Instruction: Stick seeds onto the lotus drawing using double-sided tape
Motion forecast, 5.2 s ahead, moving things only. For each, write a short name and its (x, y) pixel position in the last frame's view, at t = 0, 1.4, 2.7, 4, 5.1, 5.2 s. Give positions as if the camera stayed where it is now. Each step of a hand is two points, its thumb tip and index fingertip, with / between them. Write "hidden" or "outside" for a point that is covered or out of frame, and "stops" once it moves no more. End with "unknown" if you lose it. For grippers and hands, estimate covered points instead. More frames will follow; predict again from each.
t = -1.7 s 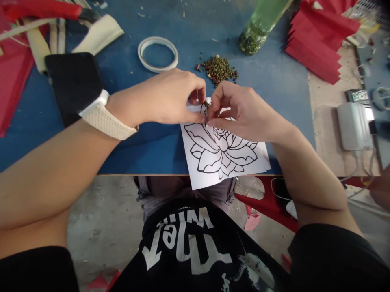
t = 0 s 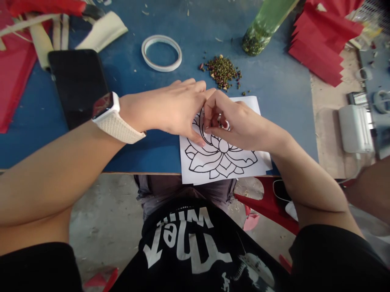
left hand: (206, 147)/(204, 116) (204, 144)/(202, 112) (207, 137)/(203, 110) (205, 133)/(200, 122) (207, 127)/(204, 131) (207, 124)/(205, 130)
right hand: (208, 133)/(213, 120) (208, 124)/(204, 126) (208, 118)/(207, 117) (208, 111)/(218, 107) (213, 112)/(223, 100) (212, 111)/(223, 100)

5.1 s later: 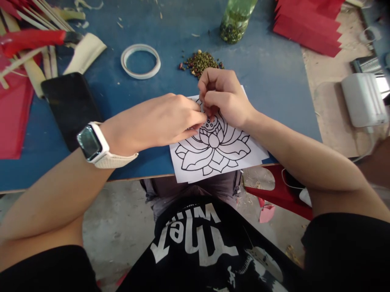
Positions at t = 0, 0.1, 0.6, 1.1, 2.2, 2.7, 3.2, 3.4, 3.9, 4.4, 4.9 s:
left hand: (196, 125)/(195, 130) (196, 123)/(196, 128) (191, 127)/(193, 133) (190, 130)/(188, 137) (188, 122)/(184, 128) (186, 125)/(183, 130) (183, 122)/(176, 127) (184, 123)/(181, 127) (189, 126)/(186, 127) (190, 124)/(187, 130) (187, 122)/(185, 128)
right hand: (198, 110)/(204, 96) (196, 109)/(205, 96) (198, 110)/(205, 97) (193, 109)/(204, 97) (196, 131)/(200, 108) (195, 132)/(199, 108) (196, 134)/(198, 106) (196, 131)/(200, 107) (197, 125)/(202, 105) stops

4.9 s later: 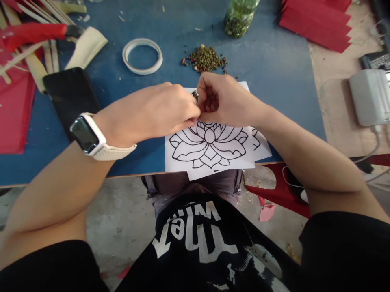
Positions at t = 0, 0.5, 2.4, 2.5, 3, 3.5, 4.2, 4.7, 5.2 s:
left hand: (190, 120)/(187, 125) (192, 121)/(186, 130) (189, 119)/(188, 127) (189, 118)/(186, 126) (189, 120)/(190, 125) (186, 118)/(184, 123) (189, 121)/(189, 125) (189, 117)/(190, 120) (188, 106)/(185, 115)
right hand: (200, 121)/(204, 100) (200, 122)/(205, 100) (202, 122)/(205, 100) (203, 120)/(205, 100) (204, 112)/(208, 95) (201, 113)/(207, 96) (200, 119)/(208, 96) (202, 118)/(207, 99) (201, 123)/(206, 112)

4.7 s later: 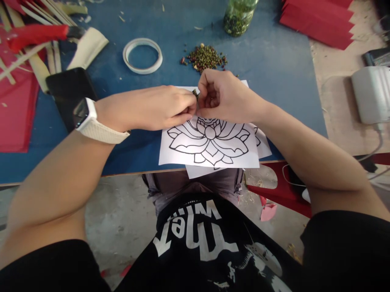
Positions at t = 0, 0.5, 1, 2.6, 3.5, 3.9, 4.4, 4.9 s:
roll of white double-sided tape: (143, 56) (143, 56) (143, 56) (143, 56) (143, 56) (146, 58) (184, 12) (191, 51)
left hand: (188, 116)/(189, 119) (186, 104)/(184, 113) (194, 105)/(188, 111) unknown
right hand: (201, 117)/(205, 97) (200, 122)/(205, 110) (201, 124)/(203, 137) (198, 119)/(189, 112) (198, 86)/(195, 81) (162, 76)/(159, 71) (205, 37)/(194, 47) (210, 65)/(203, 53)

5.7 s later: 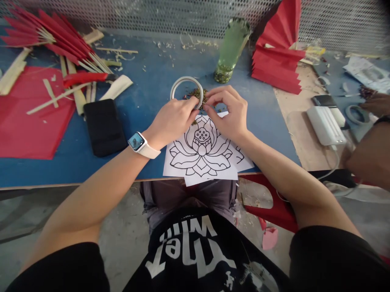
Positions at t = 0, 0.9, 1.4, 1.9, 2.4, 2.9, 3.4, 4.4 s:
roll of white double-sided tape: (186, 95) (189, 98) (195, 99) (163, 88) (150, 89) stops
short strip of white tape: hidden hidden (202, 106) (207, 99) (195, 128) (193, 138) stops
left hand: (191, 110)/(196, 109) (197, 106)/(196, 119) (199, 108)/(201, 121) (182, 94)/(168, 108) (188, 120)/(185, 121) (186, 132)/(186, 130) (191, 134)/(184, 134) (186, 144)/(191, 146)
right hand: (207, 106)/(204, 108) (206, 106)/(203, 111) (207, 112)/(199, 114) (206, 100)/(210, 104) (186, 133)/(201, 132) (190, 138)/(197, 137) (186, 140)/(195, 137) (191, 133)/(195, 121)

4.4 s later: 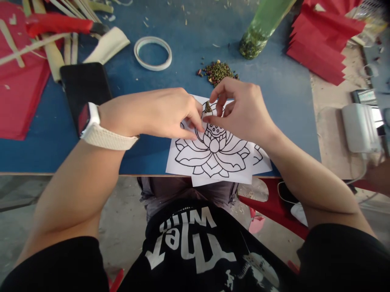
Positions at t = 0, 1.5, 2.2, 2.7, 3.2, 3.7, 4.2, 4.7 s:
short strip of white tape: (202, 127) hidden hidden hidden hidden hidden hidden (205, 117)
left hand: (195, 135)/(199, 137) (204, 126)/(200, 129) (203, 121)/(200, 125) (201, 121)/(202, 125) (199, 119)/(201, 124) (200, 114)/(201, 115) stops
right hand: (201, 121)/(210, 107) (195, 101)/(217, 99) (195, 100)/(216, 99) (196, 98)/(217, 99) (196, 99)/(217, 99) (197, 97)/(216, 98) (198, 105)/(216, 101) (201, 107)/(212, 102)

